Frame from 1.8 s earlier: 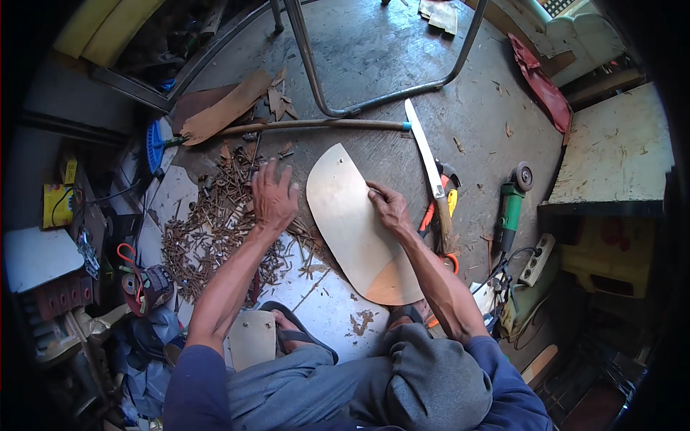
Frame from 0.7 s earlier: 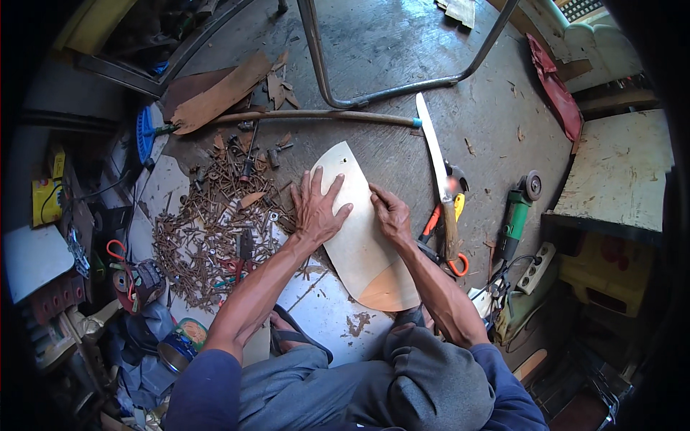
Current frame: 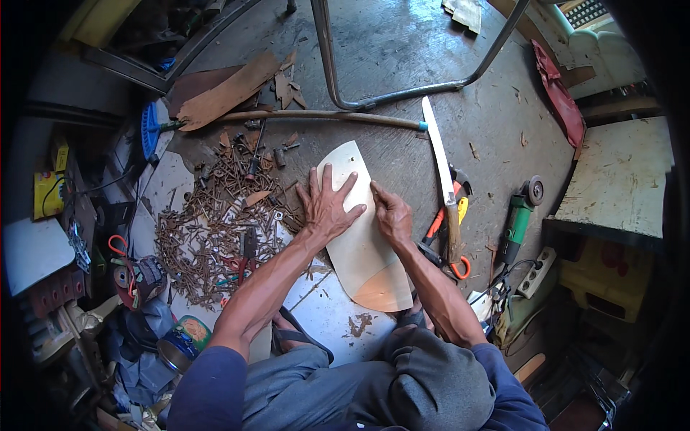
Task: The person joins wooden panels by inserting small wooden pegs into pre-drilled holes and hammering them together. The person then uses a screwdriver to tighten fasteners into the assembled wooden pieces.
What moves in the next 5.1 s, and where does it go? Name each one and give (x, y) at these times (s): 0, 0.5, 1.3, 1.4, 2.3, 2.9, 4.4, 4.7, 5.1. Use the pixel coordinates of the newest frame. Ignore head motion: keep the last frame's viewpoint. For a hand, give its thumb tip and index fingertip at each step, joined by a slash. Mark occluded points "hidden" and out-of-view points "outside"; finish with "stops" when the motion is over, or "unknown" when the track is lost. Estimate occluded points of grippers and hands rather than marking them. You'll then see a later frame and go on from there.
orange-handled claw hammer: (440, 217) (440, 217) (447, 213) (440, 214) (375, 180) (374, 176) (402, 227) stops
long knife with wooden handle: (444, 175) (444, 175) (439, 159) (442, 161) (466, 179) stops
left hand: (361, 209)/(353, 175) (364, 211)/(355, 176) (362, 209)/(355, 174) (362, 210)/(354, 175) (362, 211)/(355, 174) (360, 210)/(355, 174) (273, 217)/(276, 209) (315, 195)/(316, 193) (349, 155)/(349, 155)
right hand: (376, 199)/(375, 184) (379, 199)/(376, 184) (442, 214)/(450, 205) (438, 217)/(435, 205) (375, 196)/(380, 171) (375, 194)/(379, 169) (402, 239)/(406, 220) stops

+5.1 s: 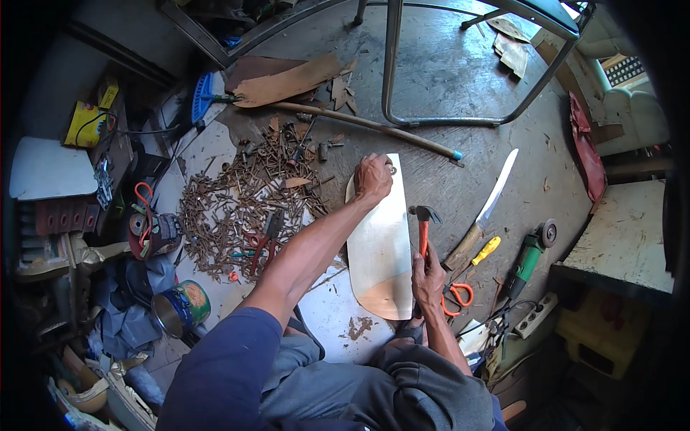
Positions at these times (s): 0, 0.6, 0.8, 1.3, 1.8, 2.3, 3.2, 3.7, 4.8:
orange-handled claw hammer: (424, 239) (433, 241) (435, 243) (434, 238) (433, 227) (438, 240) (421, 245) (420, 249) (419, 253)
left hand: (388, 165)/(388, 165) (310, 118)/(299, 118) (295, 131)/(289, 125) (233, 165)/(233, 155) (400, 233)/(395, 202) (231, 234)/(231, 230) (260, 276)/(259, 270) (242, 266)/(239, 258) (242, 259)/(241, 260)
right hand: (420, 255)/(427, 239) (428, 258)/(434, 245) (429, 258)/(436, 244) (428, 255)/(435, 241) (428, 244)/(434, 233) (431, 255)/(437, 243) (417, 261)/(422, 245) (416, 266)/(422, 252) (414, 270)/(418, 256)

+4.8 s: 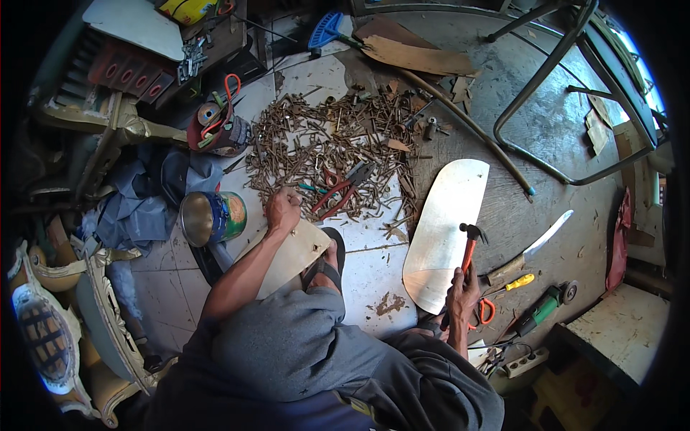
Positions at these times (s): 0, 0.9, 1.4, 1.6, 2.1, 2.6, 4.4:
orange-handled claw hammer: (468, 256) (468, 260) (470, 261) (469, 259) (483, 236) (480, 198) (486, 203)
small round metal nut: (294, 200) (470, 171) stops
left hand: (298, 197)/(295, 199) (468, 171)/(464, 169) (466, 170)/(463, 167) (465, 168)/(462, 165) (459, 190)/(456, 157) (459, 192)/(457, 165) (460, 194)/(467, 169)
right hand: (459, 270)/(465, 259) (460, 272)/(469, 264) (462, 273)/(471, 264) (462, 272)/(471, 261) (476, 250)/(485, 237) (476, 215)/(487, 201) (481, 217)/(488, 207)

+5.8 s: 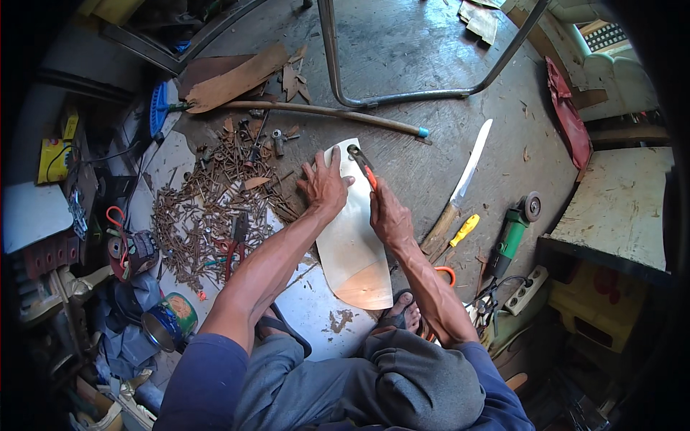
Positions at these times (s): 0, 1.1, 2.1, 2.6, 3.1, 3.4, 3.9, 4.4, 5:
curved plywood panel with brown patch: (351, 227) (350, 228) (339, 225) (328, 221) (281, 157) (294, 152) (295, 144) (274, 165) (272, 217)
orange-handled claw hammer: (370, 176) (372, 186) (400, 190) (399, 191) (398, 191) (402, 195) (403, 202) (398, 204) (400, 224)
small round metal nut: hidden hidden (356, 161) (440, 238) (354, 214) (359, 191) hidden hidden hidden
left hand: (350, 182)/(337, 150) (347, 179)/(321, 156) (324, 180)/(332, 160) (303, 283)/(341, 237) (323, 233)/(341, 211) (340, 209)/(350, 191) (346, 202)/(359, 185) (334, 236)/(349, 210) (206, 264)/(212, 223)
right hand: (374, 198)/(378, 182) (377, 201)/(381, 190) (400, 207)/(411, 191) (393, 203)/(391, 182) (398, 215)/(409, 195) (404, 211)/(408, 203) (402, 217)/(408, 210) (401, 216)/(408, 207) (449, 197)/(461, 179)

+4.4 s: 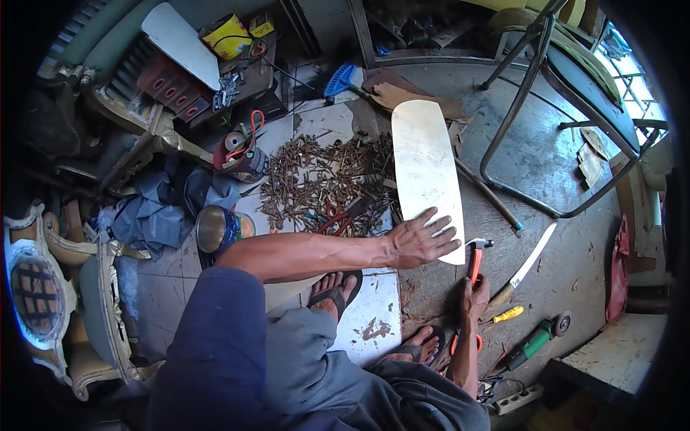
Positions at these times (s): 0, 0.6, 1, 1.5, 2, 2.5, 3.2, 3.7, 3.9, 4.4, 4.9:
curved plywood panel with brown patch: (427, 178) (432, 201) (458, 205) (433, 196) stops
plain plywood panel with bolts: (285, 291) (285, 291) (285, 291) (280, 278) (292, 273) (289, 275) (354, 271) (355, 271) (360, 274) (358, 277) (354, 275)
left hand: (437, 251)/(459, 239) (383, 191)/(401, 172) (320, 196)/(324, 191) (302, 257)/(302, 249) (299, 253)/(299, 250) (295, 254)/(292, 249) (388, 245)/(380, 246) (386, 240)/(374, 245) (384, 239)/(369, 246) (379, 237)/(366, 244) (379, 237)/(367, 246)
right hand: (469, 279)/(477, 276) (522, 271)/(531, 267) (497, 280)/(499, 272) (452, 280)/(452, 275) (451, 289)/(449, 285) (419, 284)/(418, 278) (384, 257)/(392, 259) (381, 259)/(387, 257) (380, 258)/(387, 258) (380, 252)/(388, 254) (379, 252)/(385, 257)

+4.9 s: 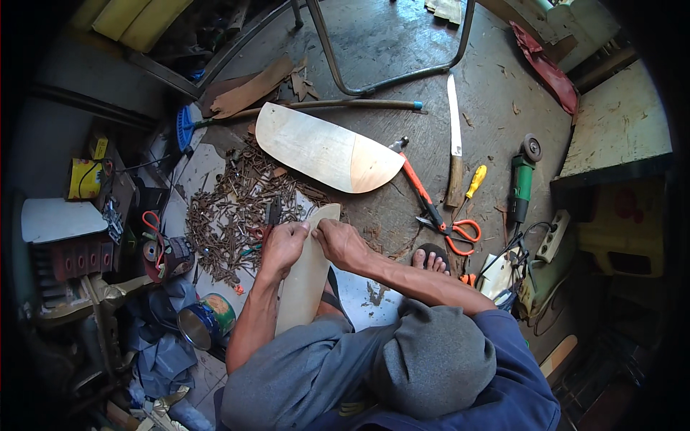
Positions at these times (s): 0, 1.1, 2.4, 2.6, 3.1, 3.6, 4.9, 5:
yellow-handled screwdriver: (472, 187) (472, 187) (479, 195) (494, 217) (377, 261) (372, 264) stops
left hand: (305, 223)/(305, 237) (323, 242)/(321, 238) (296, 243)/(306, 236) (296, 243)/(307, 235) (310, 237)/(320, 239) stops
right hand: (315, 234)/(325, 233) (325, 240)/(332, 238) (485, 198)/(478, 183) (499, 217)/(501, 212) (393, 274)/(385, 256) (386, 275)/(380, 259) (384, 272)/(380, 266) (385, 268)/(379, 269)

